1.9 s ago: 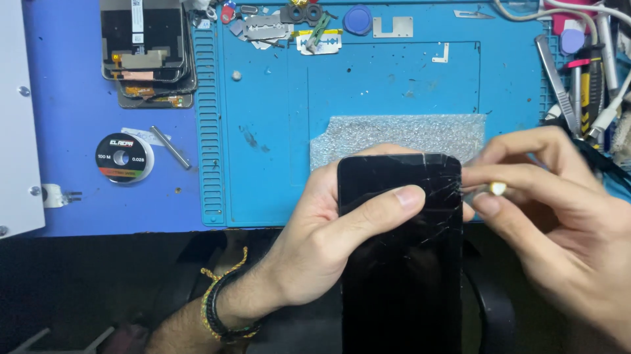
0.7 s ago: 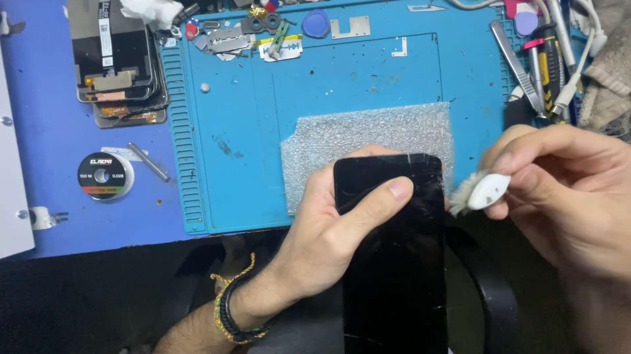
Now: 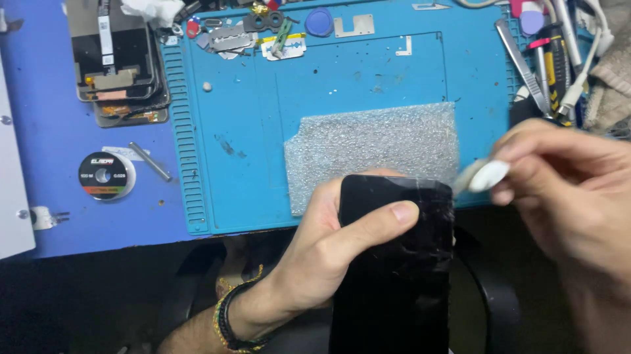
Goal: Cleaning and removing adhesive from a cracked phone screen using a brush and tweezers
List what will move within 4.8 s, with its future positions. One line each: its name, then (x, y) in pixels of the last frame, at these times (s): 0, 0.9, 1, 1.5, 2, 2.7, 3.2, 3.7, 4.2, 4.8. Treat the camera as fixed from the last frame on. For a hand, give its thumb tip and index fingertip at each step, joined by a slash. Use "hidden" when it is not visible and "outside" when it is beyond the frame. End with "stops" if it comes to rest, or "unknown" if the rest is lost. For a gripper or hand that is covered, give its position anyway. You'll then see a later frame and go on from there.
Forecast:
cracked black phone screen: (393, 267) (384, 267) (375, 267) (370, 265) (364, 264) (361, 260) (365, 255) (360, 254) (363, 251) (356, 250)
small white brush: (486, 176) (461, 222) (453, 175) (465, 175) (450, 192) (476, 159) (475, 180) (485, 188) (494, 178) (494, 185)
left hand: (414, 207)/(398, 228) (402, 202)/(422, 193) (394, 201)/(407, 198) (388, 196)/(399, 186) (385, 199)/(396, 203) (381, 192)/(402, 173) (380, 193)/(373, 191) (375, 190)/(368, 190) (379, 193)/(376, 190) (369, 184)/(364, 183)
right hand: (507, 164)/(503, 155) (496, 199)/(485, 198) (475, 155)/(475, 163) (489, 149)/(479, 152) (469, 164)/(463, 170) (487, 175)/(481, 148) (453, 190)/(430, 196) (426, 188)/(435, 217) (434, 179)/(435, 202) (422, 176)/(416, 188)

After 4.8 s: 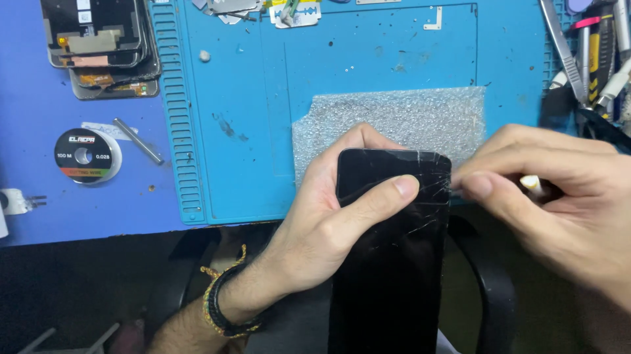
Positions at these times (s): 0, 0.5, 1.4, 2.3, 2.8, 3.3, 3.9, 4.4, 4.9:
cracked black phone screen: (389, 254) (394, 256) (372, 253) (362, 232) (369, 232) (352, 220) (357, 207) stops
small white brush: (532, 184) (531, 202) (527, 166) (554, 146) (536, 148) stops
black curved-tip tweezers: hidden hidden hidden hidden (613, 129) (556, 171) (497, 140) (488, 147) (485, 155)
left hand: (410, 181)/(399, 178) (414, 185)/(401, 179) (387, 184)/(377, 177) (371, 152)/(362, 146) (382, 157)/(392, 156) (367, 155)/(396, 141) (365, 157)/(391, 142) (360, 161)/(390, 143) (357, 162)/(390, 147)
right hand: (462, 172)/(452, 185) (459, 181)/(452, 191) (463, 140)/(467, 157) (527, 141)/(553, 112) outside/(630, 112) (563, 168)/(534, 146) (488, 142)/(526, 113) (500, 146)/(510, 127) (504, 167)/(487, 144)

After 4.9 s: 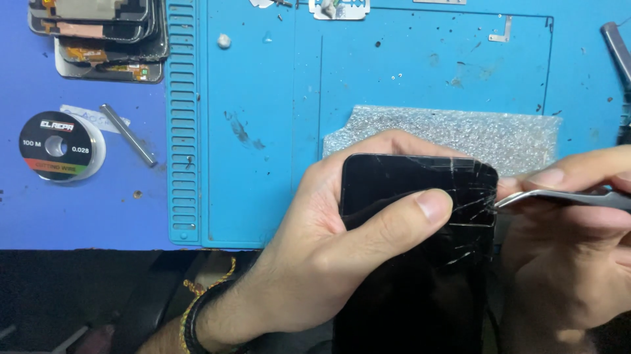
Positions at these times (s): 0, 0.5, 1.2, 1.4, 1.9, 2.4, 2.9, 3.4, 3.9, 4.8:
cracked black phone screen: (414, 258) (415, 257) (418, 259) (418, 260) (420, 265) (419, 281) (421, 308) (424, 311) (422, 301) (423, 280)
black curved-tip tweezers: (574, 198) (574, 196) (578, 193) (578, 193) (577, 193) (585, 190) (596, 187) (556, 111) outside (591, 179)
left hand: (439, 197)/(469, 177) (440, 194)/(470, 174) (443, 197)/(470, 175) (444, 196)/(474, 175) (446, 198)/(473, 173) (446, 206)/(470, 175) (450, 221)/(442, 179) (446, 212)/(434, 170) (446, 212)/(437, 172) (446, 205)/(456, 161)
right hand: (622, 220)/(567, 183) (622, 217)/(584, 179) (625, 209)/(607, 169) (625, 205)/(612, 169) (596, 207)/(602, 179) outside/(611, 203) (537, 163)/(519, 183) (487, 116)/(539, 109) outside/(599, 231) (574, 183)/(612, 164)

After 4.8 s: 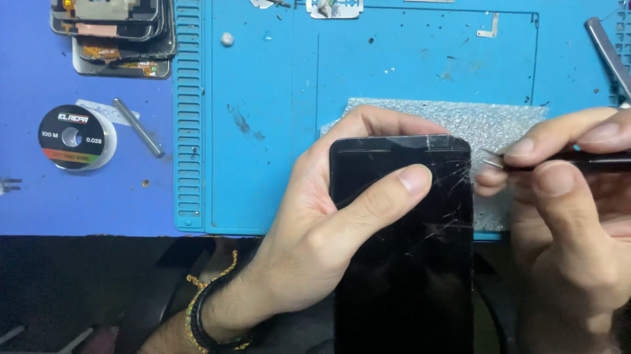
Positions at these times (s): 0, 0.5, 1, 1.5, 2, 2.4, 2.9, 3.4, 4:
cracked black phone screen: (402, 248) (398, 231) (398, 232) (401, 230) (402, 233) (404, 239) (408, 256) (409, 289) (407, 298)
black curved-tip tweezers: (567, 161) (556, 172) (545, 180) (552, 187) (551, 187) (553, 190) (593, 186) (590, 193) (520, 219)
left hand: (419, 174)/(434, 140) (413, 171)/(435, 143) (416, 173)/(433, 143) (418, 169)/(437, 143) (417, 170)/(437, 143) (422, 174)/(440, 144) (425, 180)/(442, 145) (432, 200)/(443, 157) (438, 208)/(448, 168)
right hand: (551, 166)/(586, 147) (567, 170)/(535, 157) (539, 186)/(532, 165) (554, 195)/(579, 188) (553, 198)/(591, 192) (550, 191)/(595, 185) outside/(623, 193) (503, 178)/(489, 167) (486, 200)/(489, 197)

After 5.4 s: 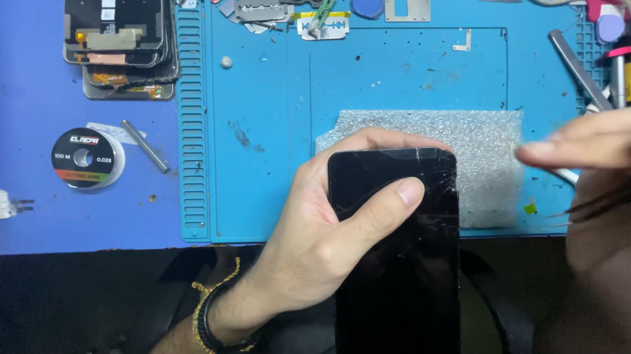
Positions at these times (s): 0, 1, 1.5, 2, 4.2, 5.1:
cracked black phone screen: (396, 253) (393, 220) (393, 220) (392, 223) (393, 232) (394, 286)
black curved-tip tweezers: (601, 205) (543, 181) (530, 187) (527, 188) (564, 203) (499, 194)
left hand: (417, 182)/(442, 156) (404, 166)/(429, 143) (403, 167)/(430, 147) (404, 166)/(429, 145) (408, 174)/(430, 150) (415, 200)/(426, 165)
right hand: (577, 174)/(542, 161) (570, 195)/(530, 171) (554, 200)/(520, 186) (546, 203)/(539, 186) (567, 215)/(524, 189) (456, 184)/(483, 216)

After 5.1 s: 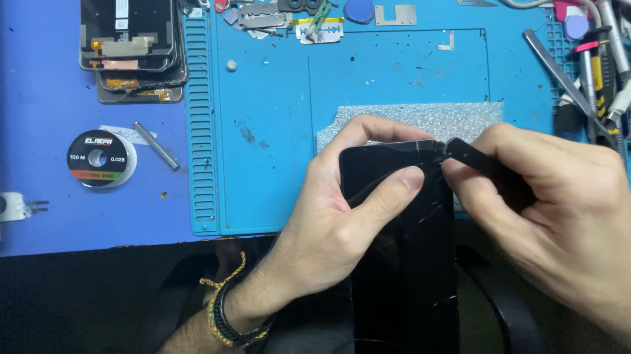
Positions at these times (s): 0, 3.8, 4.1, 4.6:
cracked black phone screen: (402, 250) (390, 192) stops
black curved-tip tweezers: (490, 169) (517, 186) (514, 183) (513, 180)
left hand: (417, 169)/(425, 142) (402, 143)/(415, 138) stops
right hand: (452, 163)/(477, 190) (565, 227)/(540, 178) (531, 216)/(538, 172) (531, 207)/(538, 167)

